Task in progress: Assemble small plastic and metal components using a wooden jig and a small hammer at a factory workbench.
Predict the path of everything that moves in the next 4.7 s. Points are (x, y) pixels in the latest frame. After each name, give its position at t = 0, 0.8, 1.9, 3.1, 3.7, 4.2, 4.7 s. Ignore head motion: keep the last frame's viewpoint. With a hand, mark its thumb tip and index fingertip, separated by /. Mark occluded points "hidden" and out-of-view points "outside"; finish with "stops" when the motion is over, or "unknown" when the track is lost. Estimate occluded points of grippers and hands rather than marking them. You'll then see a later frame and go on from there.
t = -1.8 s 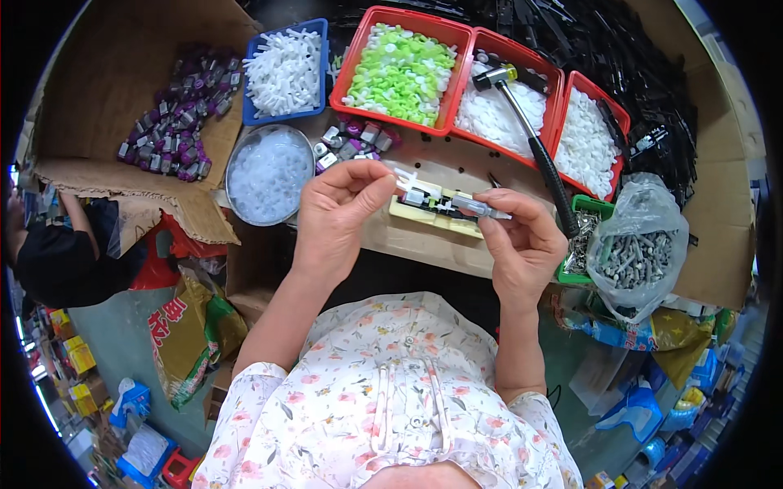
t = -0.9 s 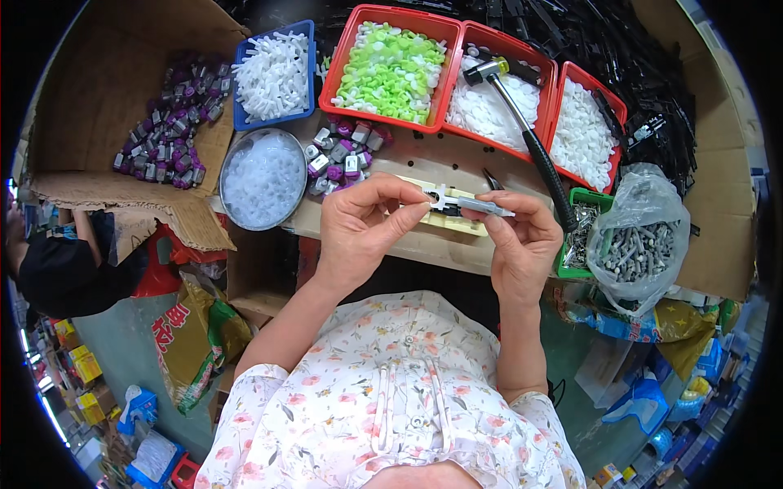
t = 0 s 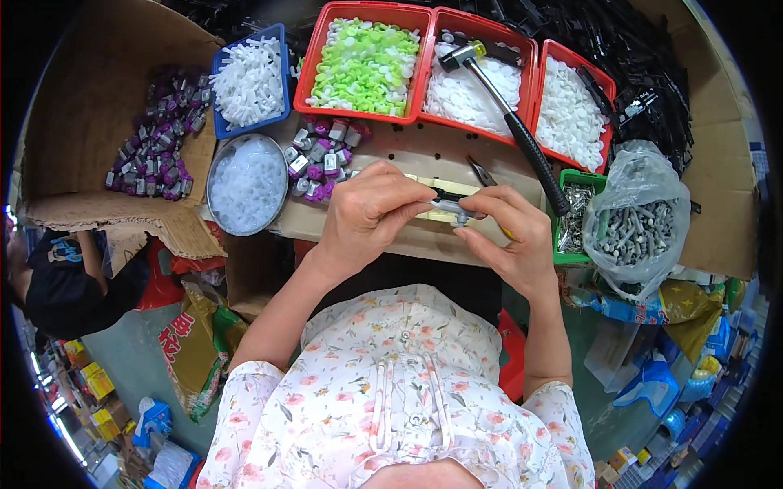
gray plastic plunger: (454, 208) (471, 207) (457, 203) hidden hidden hidden hidden
black plastic cover: hidden hidden hidden (423, 175) (416, 195) stops
left hand: (422, 205)/(425, 190) (416, 206)/(420, 184) (418, 204)/(425, 190) (400, 177)/(407, 148) (355, 175)/(355, 147) (403, 200)/(408, 176) (420, 210)/(432, 194)
right hand: (466, 230)/(469, 199) (477, 221)/(479, 197) (470, 218)/(476, 199) (451, 196)/(460, 164) (446, 214)/(449, 190) (440, 213)/(443, 186) (514, 143)/(524, 115)

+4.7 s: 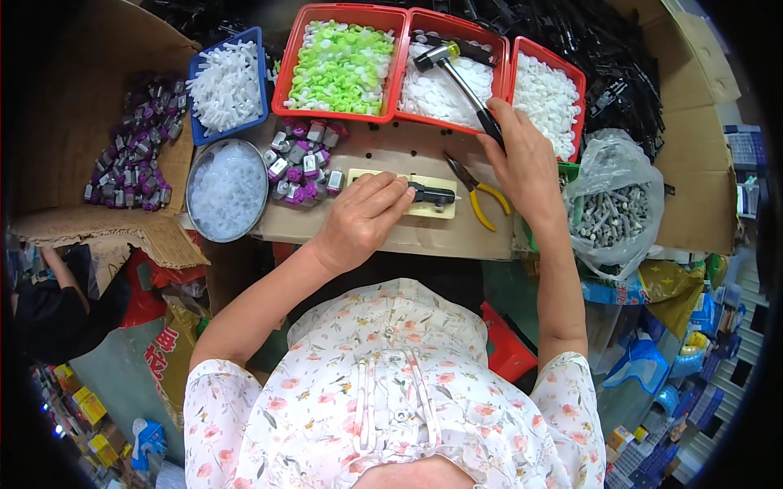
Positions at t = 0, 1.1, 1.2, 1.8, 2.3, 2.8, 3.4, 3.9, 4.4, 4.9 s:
small hammer with black grip: (482, 111) (480, 238) (483, 234) (460, 212) (472, 215) (479, 219) (527, 243) (507, 112) (493, 89) (493, 89)
black gearbox housing with gears: (410, 194) (410, 194) (410, 194) (410, 194) (410, 194) (410, 194) (410, 194) (411, 193) (405, 151) (391, 167)
black plastic cover: (410, 191) (410, 191) (410, 191) (410, 191) (410, 191) (410, 191) (410, 191) (412, 193) (407, 150) (394, 167)
left hand: (398, 207)/(410, 191) (397, 206)/(410, 190) (398, 206)/(411, 192) (412, 224)/(415, 208) (414, 224)/(419, 207) (387, 213)/(394, 196) (394, 214)/(397, 197) (420, 202)/(423, 180) (409, 144)/(412, 117) (402, 156)/(416, 142)
right hand: (487, 137)/(496, 109) (468, 227)/(465, 197) (473, 227)/(472, 193) (453, 211)/(437, 176) (451, 201)/(445, 158) (459, 204)/(453, 168) (509, 220)/(518, 182) (491, 102)/(491, 80) (478, 211)/(490, 194) (496, 213)/(492, 206)

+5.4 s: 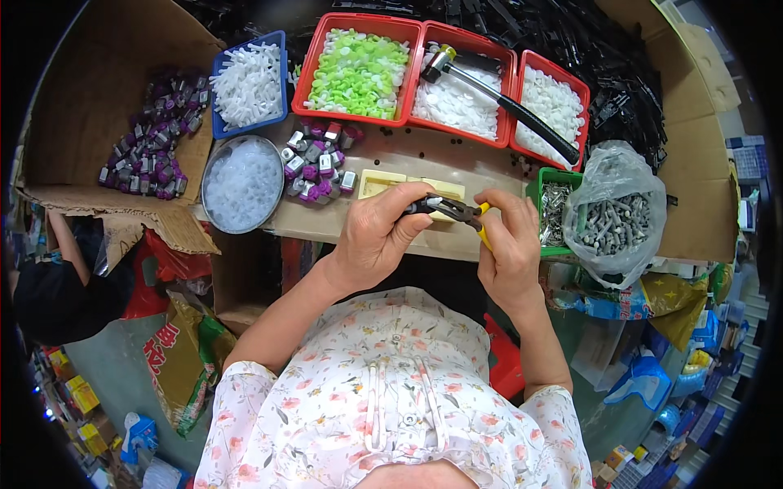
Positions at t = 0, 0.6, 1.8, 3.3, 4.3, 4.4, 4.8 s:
yellow-handled pliers: (475, 216) (453, 278) (452, 237) (471, 181) stops
black gearbox housing with gears: (410, 208) (382, 303) (374, 242) hidden hidden hidden hidden
black plastic cover: (410, 205) (383, 302) (374, 240) hidden hidden hidden hidden
left hand: (431, 217)/(431, 191) (394, 277)/(405, 326) (398, 254)/(397, 226) outside (436, 220)/(458, 193) (437, 214)/(458, 192) (392, 208)/(393, 183)
right hand: (488, 231)/(482, 223) (467, 279)/(478, 274) (465, 257)/(463, 242) (473, 210)/(480, 185) (472, 197)/(469, 179) (471, 199)/(469, 183) (456, 210)/(455, 193)

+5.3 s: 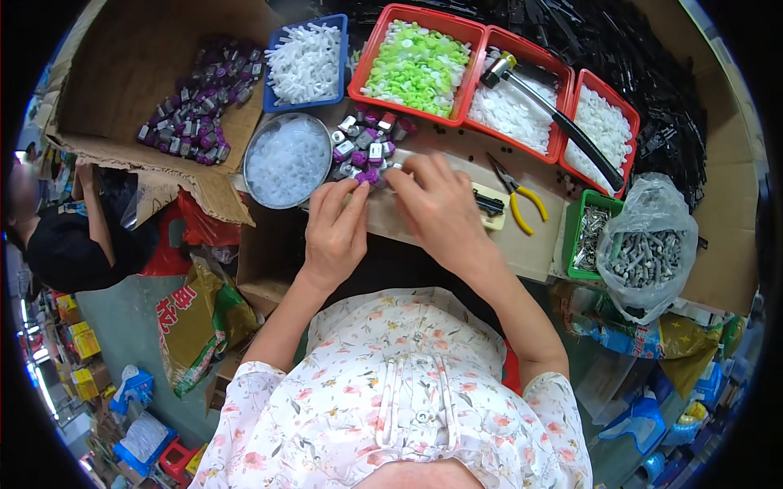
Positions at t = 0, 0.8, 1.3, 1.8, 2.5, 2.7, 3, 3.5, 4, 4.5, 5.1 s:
small motor with purple cap: hidden (410, 191) (433, 185) stops
green plastic gear: hidden hidden hidden hidden hidden hidden hidden hidden (480, 159) (494, 193) (483, 195)
thin metal pin: hidden hidden hidden hidden hidden hidden hidden hidden (510, 192) (502, 202) (481, 201)
left hand: (359, 205)/(365, 181) (407, 205)/(404, 177) (402, 192)/(396, 168) (422, 205)/(424, 185) (425, 173)/(428, 156) (426, 99)/(422, 95) (415, 95)/(412, 87) (412, 90)/(406, 81) (462, 149)/(473, 152) (474, 183)/(484, 182) (456, 192)/(469, 191)
right hand: (404, 199)/(396, 177) (413, 204)/(410, 177) (442, 199)/(449, 180) (436, 198)/(442, 176) (576, 228)/(580, 219) (588, 237)/(592, 230) (586, 237)/(589, 230) (597, 239)/(598, 233) (519, 203)/(524, 198) (502, 211)/(516, 207) (485, 209)/(494, 197)

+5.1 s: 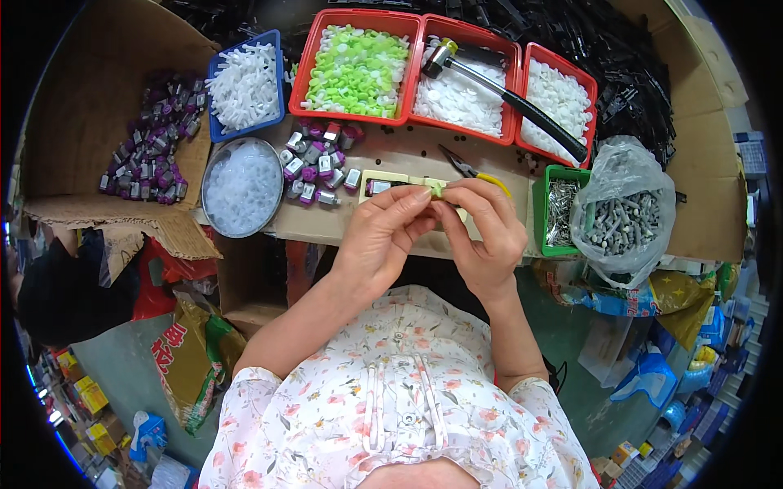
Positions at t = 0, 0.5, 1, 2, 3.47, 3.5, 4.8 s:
green plastic gear: (438, 191) (414, 217) (402, 192) stops
thin metal pin: (438, 197) (415, 214) hidden hidden hidden hidden hidden
white plastic gear: hidden hidden hidden hidden (462, 126) (463, 132) (440, 182)
thin metal pin: hidden hidden hidden hidden (530, 190) (518, 187) (447, 184)
left hand: (411, 191)/(424, 188) (415, 231)/(415, 198) (397, 221)/(392, 192) (399, 218)/(400, 199) (460, 110)/(457, 113) (462, 117)/(461, 122) (433, 180)/(439, 164)
right hand: (443, 203)/(450, 191) (425, 220)/(425, 211) (416, 196)/(418, 187) (420, 190)/(420, 182) (542, 201)/(547, 200) (529, 197)/(534, 196) (455, 193)/(464, 184)

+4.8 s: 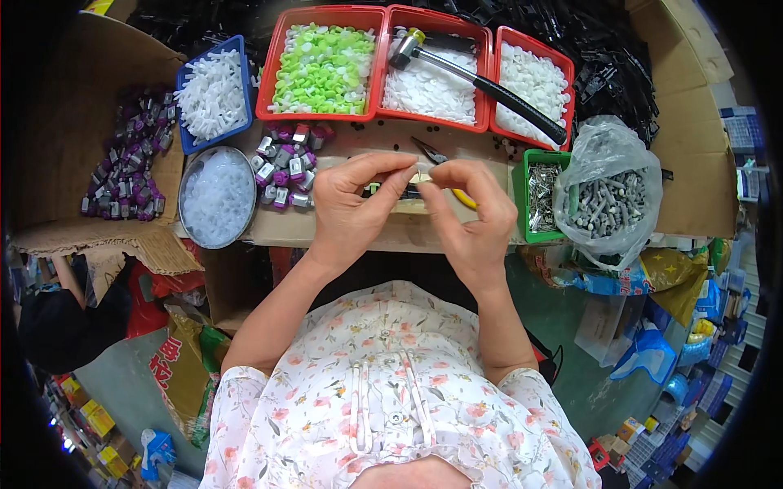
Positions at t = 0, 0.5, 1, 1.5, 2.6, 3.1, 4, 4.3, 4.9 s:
white plastic gear: (414, 176) (412, 194) (389, 189) hidden hidden hidden hidden hidden hidden
thin metal pin: (420, 177) (414, 192) hidden hidden hidden hidden hidden hidden hidden
white plastic gear: hidden hidden hidden hidden hidden hidden (526, 57) (498, 133) (498, 145)
thin metal pin: hidden hidden hidden hidden hidden hidden hidden (520, 157) (502, 154)
left hand: (406, 174)/(411, 157) (412, 211)/(411, 180) (373, 218)/(371, 191) (380, 219)/(383, 198) (381, 220)/(381, 198) (515, 91)/(516, 87) (520, 59)/(521, 52) (510, 120)/(511, 109) (491, 147)/(504, 134)
right hand: (429, 186)/(438, 176) (421, 197)/(426, 188) (398, 198)/(397, 189) (401, 197)/(399, 188) (542, 200)/(545, 192) (545, 206)/(546, 201) (553, 191)/(554, 186) (526, 162)/(530, 156) (502, 169)/(512, 160)

